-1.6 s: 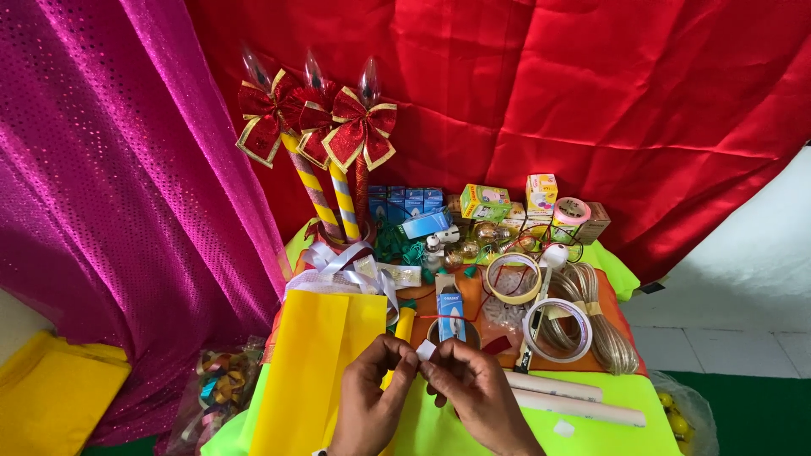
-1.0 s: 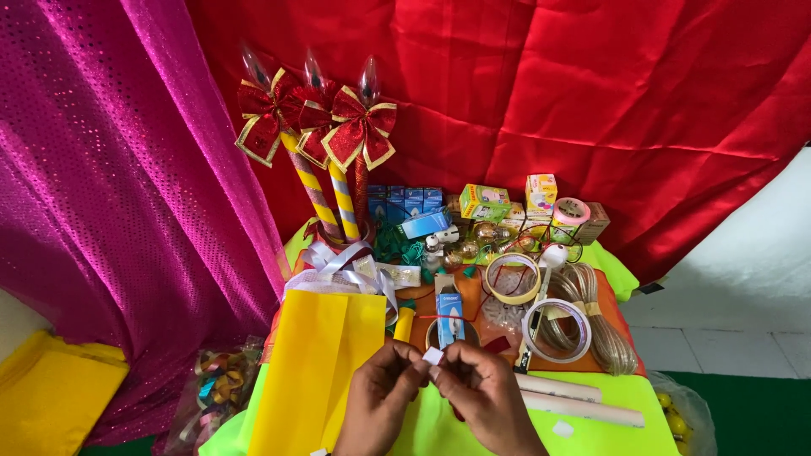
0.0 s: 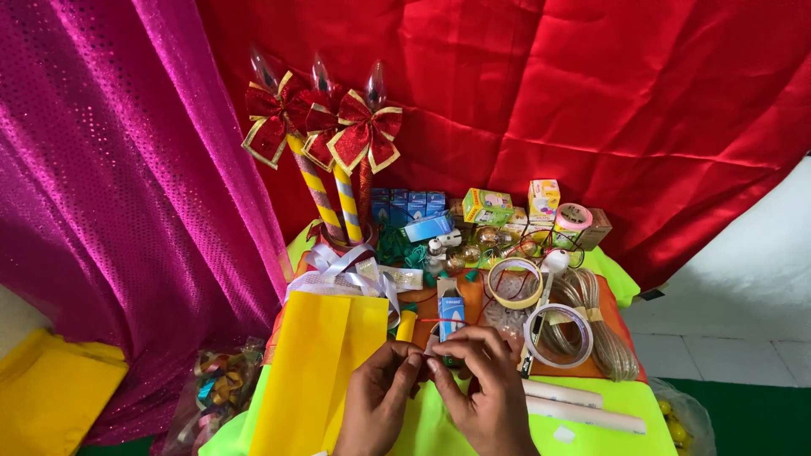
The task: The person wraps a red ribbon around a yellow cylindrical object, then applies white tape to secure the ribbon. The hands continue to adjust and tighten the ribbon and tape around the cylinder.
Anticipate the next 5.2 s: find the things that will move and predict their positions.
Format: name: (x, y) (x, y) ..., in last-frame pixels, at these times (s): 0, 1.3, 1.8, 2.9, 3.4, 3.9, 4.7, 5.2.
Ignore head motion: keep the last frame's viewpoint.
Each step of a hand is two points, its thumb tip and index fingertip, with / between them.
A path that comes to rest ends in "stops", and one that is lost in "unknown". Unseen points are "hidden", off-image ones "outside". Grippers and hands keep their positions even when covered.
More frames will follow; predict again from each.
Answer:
red ribbon: (427, 370) (429, 374) (429, 373) (458, 408) (459, 407) (436, 373) (441, 383) (443, 383)
left hand: (415, 357)/(424, 365) (419, 363)/(422, 364) (422, 365)/(425, 366) (424, 367)/(431, 369) (425, 370)/(432, 370) (426, 366)/(430, 369) (421, 358)/(433, 360) (426, 365)/(426, 364)
right hand: (433, 363)/(435, 349) (438, 366)/(432, 359) (438, 367)/(432, 364) (441, 363)/(433, 370) (444, 358)/(438, 368) (440, 364)/(443, 369) (444, 352)/(439, 358) (442, 353)/(438, 360)

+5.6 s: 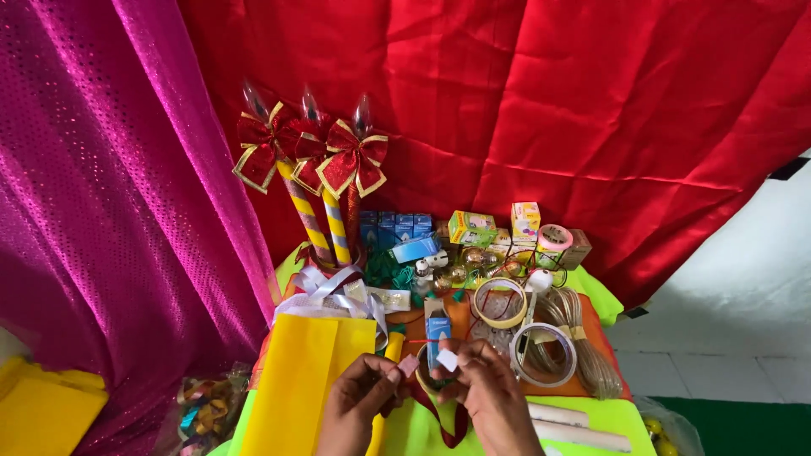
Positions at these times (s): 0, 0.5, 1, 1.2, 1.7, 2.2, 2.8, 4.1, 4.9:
red ribbon: (428, 405) (427, 401) (426, 398) (439, 434) (441, 405) (475, 427) (445, 433) stops
yellow tube: (392, 352) (392, 352) (392, 352) (392, 352) (388, 376) (398, 404) (412, 399) (407, 397) (408, 393)
left hand: (397, 371)/(395, 378) (391, 364)/(390, 368) (414, 391)/(409, 387) (421, 410)/(413, 404) (402, 387)/(387, 357) (392, 399)/(397, 337) (424, 405)/(420, 356) (420, 385)/(414, 361) (419, 384)/(415, 370)
right hand: (466, 359)/(458, 365) outside (423, 391)/(416, 385) (421, 412)/(413, 400) (473, 365)/(467, 357) (486, 372)/(480, 358) (442, 379)/(434, 367) (430, 380)/(428, 358) (429, 378)/(431, 363)

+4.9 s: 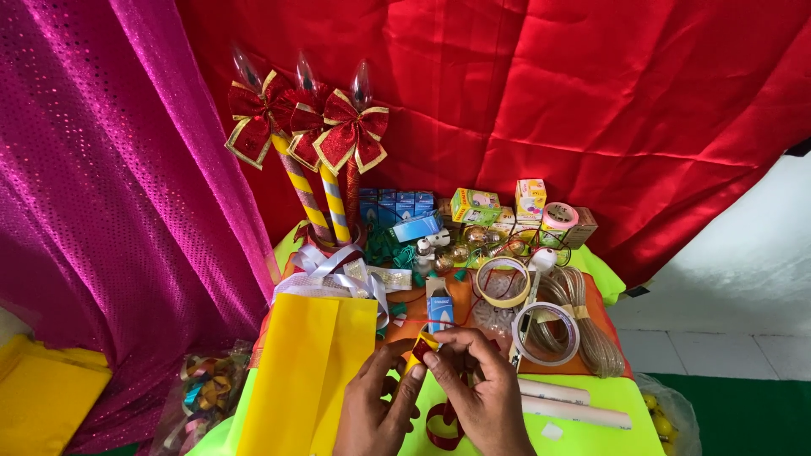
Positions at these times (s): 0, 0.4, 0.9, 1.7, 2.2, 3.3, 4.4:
yellow tube: (411, 372) (407, 373) (409, 376) (413, 372) (414, 374) (412, 376) (415, 394)
left hand: (421, 363)/(418, 349) (418, 359)/(419, 357) (427, 367)/(420, 357) (427, 365)/(420, 362) (432, 369)/(422, 359) (431, 369)/(417, 364) (441, 386)/(432, 370)
right hand: (432, 357)/(434, 342) (428, 360)/(429, 342) (433, 359)/(428, 350) (435, 357)/(429, 349) (434, 356)/(429, 345) (432, 355)/(428, 343) (440, 372)/(439, 344)

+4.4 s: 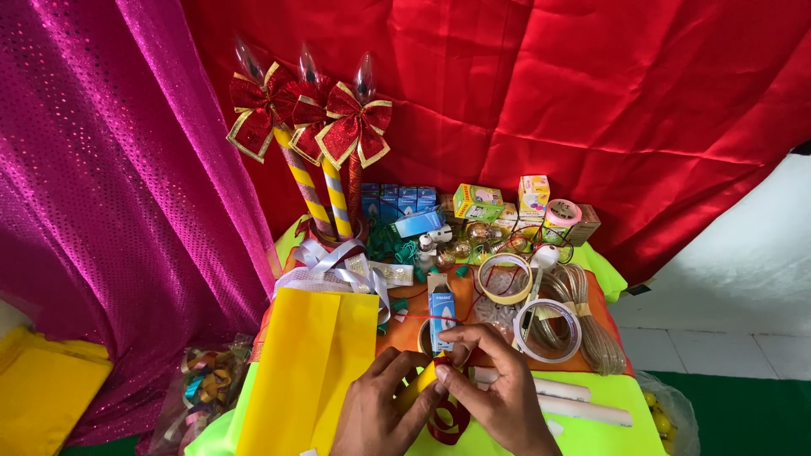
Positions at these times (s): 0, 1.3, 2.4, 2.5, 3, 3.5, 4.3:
red ribbon: (450, 412) (450, 414) (444, 403) (439, 397) (435, 391) (438, 391) (426, 363)
yellow tube: (416, 389) (419, 383) (408, 372) (406, 369) (396, 369) (398, 372) (401, 375)
left hand: (442, 381)/(432, 366) (441, 382)/(426, 362) (434, 372)/(418, 342) (427, 366)/(412, 339) (409, 356)/(398, 335) (408, 352)/(400, 335) (406, 355)/(402, 341)
right hand: (441, 367)/(440, 340) (435, 359)/(444, 335) (431, 360)/(439, 361) (432, 357)/(438, 362) (426, 357)/(431, 367) (427, 353)/(438, 369) (421, 358)/(414, 347)

